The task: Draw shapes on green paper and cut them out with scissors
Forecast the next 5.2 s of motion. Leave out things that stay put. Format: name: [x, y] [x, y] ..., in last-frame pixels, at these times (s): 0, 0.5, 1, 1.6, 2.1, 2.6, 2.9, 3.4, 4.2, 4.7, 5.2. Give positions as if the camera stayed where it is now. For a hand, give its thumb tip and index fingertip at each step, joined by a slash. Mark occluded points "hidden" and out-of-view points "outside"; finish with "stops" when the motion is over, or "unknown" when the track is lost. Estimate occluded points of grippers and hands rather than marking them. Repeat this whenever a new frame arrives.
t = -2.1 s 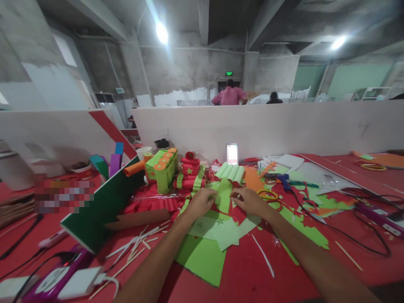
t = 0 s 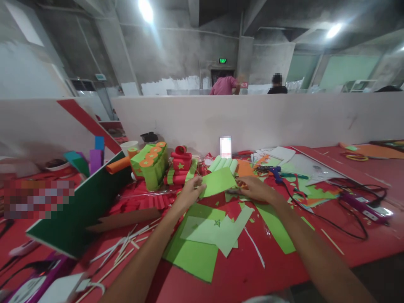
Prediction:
small bright green paper sheet: [218, 182] [228, 200] [221, 201] [227, 196] [223, 201] [221, 201] [222, 204] stops
blue-grey pen: hidden [210, 187] [211, 185] [237, 181] [228, 186] [229, 192] [230, 192] [228, 196] [228, 194] [231, 196] [229, 190]
scissors with red and yellow handles: [239, 192] [245, 177] [258, 188] stops
left hand: [208, 185]/[204, 186] [207, 191]/[208, 186] [204, 190]/[207, 192] [215, 202]/[216, 202] [213, 209]/[221, 204] [208, 206]/[215, 202] stops
right hand: [239, 190]/[236, 186] [246, 177]/[241, 174] [226, 206]/[217, 194] [233, 181]/[232, 184] [223, 187]/[221, 188] [222, 193]/[223, 195] [222, 194]/[224, 195] [221, 198]/[222, 199] [220, 195]/[222, 197] [224, 198]/[225, 199] [222, 191]/[222, 193]

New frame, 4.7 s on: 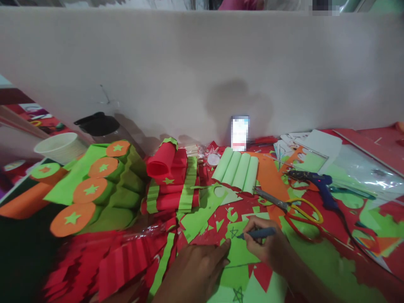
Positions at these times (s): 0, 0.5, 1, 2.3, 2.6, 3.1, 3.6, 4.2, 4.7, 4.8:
small bright green paper sheet: [241, 250] [242, 249] [243, 249] [251, 255] [249, 252] [250, 255] [250, 257] stops
blue-grey pen: [257, 234] [256, 229] [259, 231] [247, 239] [243, 240] [247, 245] [246, 245] [249, 255] [233, 238] [221, 231]
left hand: [221, 262]/[230, 246] [220, 262]/[230, 247] [221, 263]/[231, 248] [228, 261]/[231, 234] [229, 257]/[230, 232] [231, 259]/[232, 239] unknown
right hand: [246, 238]/[247, 239] [245, 232]/[244, 232] [247, 235]/[249, 238] [253, 232]/[249, 230] [252, 232]/[250, 230] [251, 241]/[248, 238] [252, 239]/[249, 237] [253, 249]/[250, 242] [255, 244]/[249, 228] [255, 244]/[250, 227]

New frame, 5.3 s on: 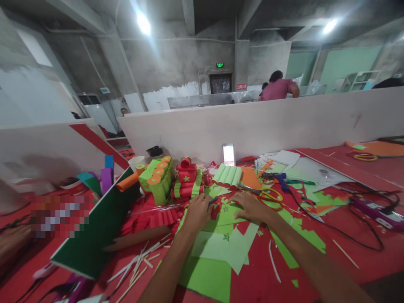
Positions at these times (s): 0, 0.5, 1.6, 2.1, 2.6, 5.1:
small bright green paper sheet: [230, 214] [230, 216] [224, 204] [226, 205] [215, 194] [199, 188]
blue-grey pen: [213, 200] [206, 206] hidden hidden hidden hidden
scissors with red and yellow handles: [265, 195] [265, 195] [265, 195] [265, 195] [261, 196] [235, 207]
left hand: [212, 206]/[213, 202] [222, 215]/[227, 202] [227, 207]/[228, 199] [229, 214]/[225, 215] [220, 201]/[217, 203] [213, 193]/[216, 197]
right hand: [234, 219]/[229, 204] [232, 218]/[225, 204] [234, 200]/[233, 181] [232, 199]/[230, 187] [265, 196]/[258, 191] [230, 212]/[231, 213]

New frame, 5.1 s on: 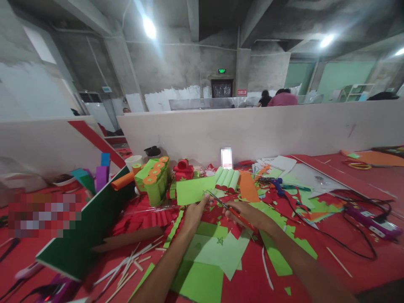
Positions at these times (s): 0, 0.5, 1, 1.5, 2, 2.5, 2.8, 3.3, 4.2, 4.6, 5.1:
left hand: [208, 195]/[212, 199] [209, 196]/[216, 204] [210, 197]/[214, 209] [211, 198]/[215, 211] [211, 198]/[214, 212] [211, 199]/[214, 212] [210, 199]/[213, 212] [207, 196]/[212, 211] [207, 196]/[212, 211] [207, 196]/[212, 212] [208, 197]/[211, 207]
right hand: [225, 215]/[226, 216] [222, 213]/[224, 217] [221, 215]/[224, 218] [222, 215]/[222, 217] [221, 215]/[221, 215] [220, 215]/[221, 216] [220, 216]/[220, 214] [220, 216]/[224, 218] [218, 215]/[223, 217] [218, 215]/[221, 216] [221, 208]/[218, 213]

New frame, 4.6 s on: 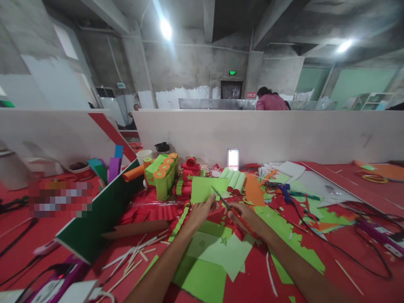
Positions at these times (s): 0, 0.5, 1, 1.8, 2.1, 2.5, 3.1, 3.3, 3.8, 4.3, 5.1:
small bright green paper sheet: [209, 189] [207, 191] [210, 194] [215, 199] [220, 211] [214, 210] stops
scissors with red and yellow handles: [231, 209] [231, 208] [235, 203] [244, 206] [244, 210] [240, 212] stops
right hand: [225, 215]/[226, 216] [227, 208]/[223, 213] [234, 203]/[228, 209] [242, 205]/[238, 214] [239, 209]/[237, 219] [234, 211]/[233, 219] [231, 212]/[232, 217] [231, 213]/[230, 216] [231, 213]/[229, 214] [231, 212]/[232, 218] [230, 213]/[232, 217]

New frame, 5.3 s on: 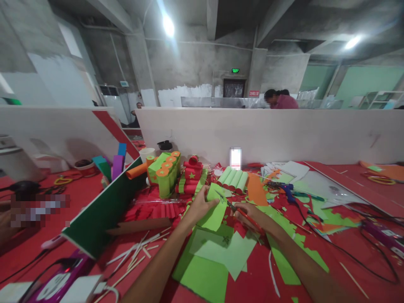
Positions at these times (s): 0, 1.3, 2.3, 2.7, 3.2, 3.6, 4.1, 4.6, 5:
small bright green paper sheet: [215, 208] [216, 211] [223, 197] [220, 195] [207, 186] [206, 186] [212, 187] stops
scissors with red and yellow handles: [240, 210] [249, 197] [250, 197] [247, 198] [239, 206] [238, 210] [235, 208] stops
left hand: [220, 200]/[216, 192] [223, 202]/[220, 192] [232, 207]/[232, 210] [228, 203]/[226, 214] [216, 191]/[215, 203] [216, 192]/[217, 201] [222, 194]/[219, 208] stops
right hand: [232, 213]/[234, 217] [243, 203]/[241, 199] [239, 197]/[241, 192] [235, 201]/[238, 196] [240, 204]/[232, 208] [235, 211]/[230, 215] [232, 207]/[227, 212] stops

